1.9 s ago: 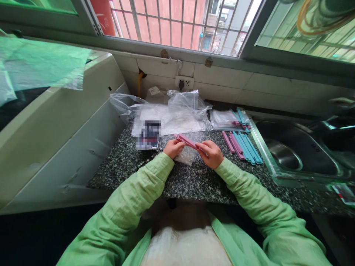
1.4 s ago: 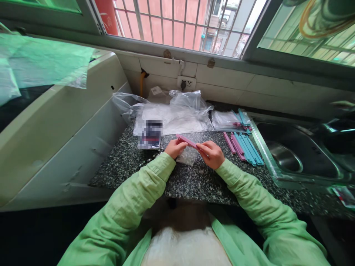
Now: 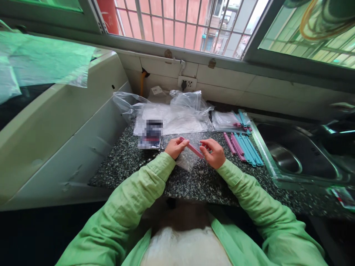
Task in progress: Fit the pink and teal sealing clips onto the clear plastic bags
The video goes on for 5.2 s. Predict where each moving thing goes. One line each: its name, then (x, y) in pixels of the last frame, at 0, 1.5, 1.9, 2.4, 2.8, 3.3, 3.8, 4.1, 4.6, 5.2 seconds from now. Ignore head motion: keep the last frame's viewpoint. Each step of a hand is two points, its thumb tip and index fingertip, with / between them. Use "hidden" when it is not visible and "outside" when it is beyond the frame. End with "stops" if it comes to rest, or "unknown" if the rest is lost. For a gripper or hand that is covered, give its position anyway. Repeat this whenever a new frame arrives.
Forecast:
pink sealing clip: (192, 148) (194, 144) (194, 145) (194, 145) (194, 145) (194, 145) (193, 143) (192, 142) (194, 139) (195, 139)
small clear plastic bag: (187, 157) (189, 155) (188, 155) (187, 155) (187, 155) (188, 155) (187, 153) (187, 152) (191, 150) (192, 150)
left hand: (190, 140)/(185, 146) (195, 139)/(193, 145) (194, 141)/(193, 147) (194, 141)/(193, 147) (194, 140)/(192, 147) (194, 139)/(191, 147) (192, 138)/(190, 145) (192, 137)/(190, 144) (194, 141)/(192, 147) (194, 143)/(192, 148)

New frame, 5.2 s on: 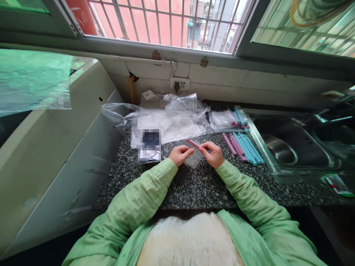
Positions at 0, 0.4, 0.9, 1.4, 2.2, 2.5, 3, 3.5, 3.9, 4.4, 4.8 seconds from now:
pink sealing clip: (195, 145) (199, 143) (199, 143) (202, 141) (195, 148) (194, 149) (193, 151) (193, 143) (191, 143) (186, 138) (185, 137)
small clear plastic bag: (194, 157) (197, 155) (197, 155) (200, 153) (194, 160) (194, 160) (193, 163) (192, 154) (192, 155) (190, 149) (189, 148)
left hand: (195, 150)/(193, 154) (194, 152)/(192, 158) (196, 153)/(191, 161) (198, 155)/(191, 163) (197, 153)/(192, 158) (196, 153)/(192, 158) (197, 152)/(194, 154) (189, 144)/(187, 145) (190, 144)/(186, 146) (184, 140)/(182, 141) (183, 140)/(181, 141)
right hand: (200, 148)/(200, 149) (202, 145)/(203, 147) (203, 145)/(203, 147) (205, 143)/(205, 145) (199, 150)/(199, 151) stops

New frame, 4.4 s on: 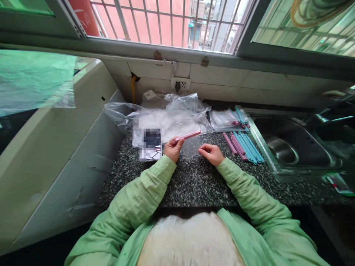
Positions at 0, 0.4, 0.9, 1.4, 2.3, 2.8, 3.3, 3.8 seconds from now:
pink sealing clip: (187, 137) (186, 136) (187, 138) (194, 146) (197, 144) (219, 132) (234, 121) (236, 113)
small clear plastic bag: (190, 148) (190, 147) (190, 149) (194, 156) (196, 152) (214, 141) (226, 127) (228, 118)
left hand: (185, 139)/(183, 140) (184, 138)/(182, 140) (185, 139)/(184, 141) (194, 147)/(192, 147) (198, 152)/(193, 153) (215, 145)/(209, 147) (229, 129)/(225, 134) (227, 118)/(225, 121)
right hand: (198, 150)/(199, 153) (198, 150)/(200, 154) (198, 150)/(199, 153) (201, 148)/(201, 143) (204, 148)/(202, 144) (226, 139)/(224, 136) (236, 127)/(236, 129) (237, 118)/(238, 119)

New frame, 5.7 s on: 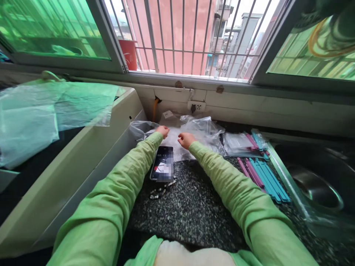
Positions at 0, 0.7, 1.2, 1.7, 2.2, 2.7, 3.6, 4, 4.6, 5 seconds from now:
small clear plastic bag: (174, 136) (173, 136) (188, 153) (207, 167) (207, 172) (207, 174) (208, 171) (209, 171) (212, 166) (208, 171)
left hand: (172, 130)/(171, 132) (171, 130)/(170, 130) (183, 147)/(182, 148) (200, 167)/(197, 165) (200, 170)/(200, 167) (198, 170)/(199, 169) (197, 169)/(197, 170) (197, 170)/(197, 170) (201, 171)/(201, 164) (202, 171)/(201, 167)
right hand: (177, 141)/(177, 139) (176, 137)/(175, 135) (193, 152)/(191, 151) (214, 164)/(214, 164) (214, 170)/(212, 170) (215, 169)/(213, 170) (218, 166)/(217, 167) (219, 166)/(218, 166) (224, 162)/(223, 162) (217, 168)/(215, 164)

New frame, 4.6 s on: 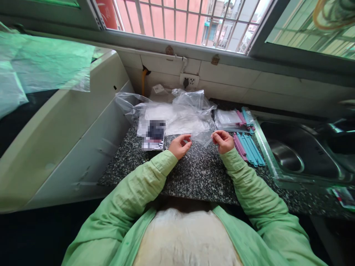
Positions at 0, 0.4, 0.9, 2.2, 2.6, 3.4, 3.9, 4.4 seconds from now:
small clear plastic bag: (202, 138) (198, 142) (198, 143) (198, 144) (197, 145) (196, 144) (199, 139) (200, 138)
left hand: (192, 143)/(192, 137) (192, 142)/(192, 139) (193, 144)/(193, 139) (194, 144)/(191, 145) (189, 145)/(189, 146) (189, 144)/(188, 144) (189, 143)/(189, 139) (191, 144)/(189, 145)
right hand: (214, 133)/(212, 135) (206, 139)/(205, 136) (206, 139)/(204, 140) (206, 141)/(204, 142) (206, 142)/(205, 143) (204, 144)/(203, 145) (212, 136)/(210, 137) (212, 138)/(210, 133)

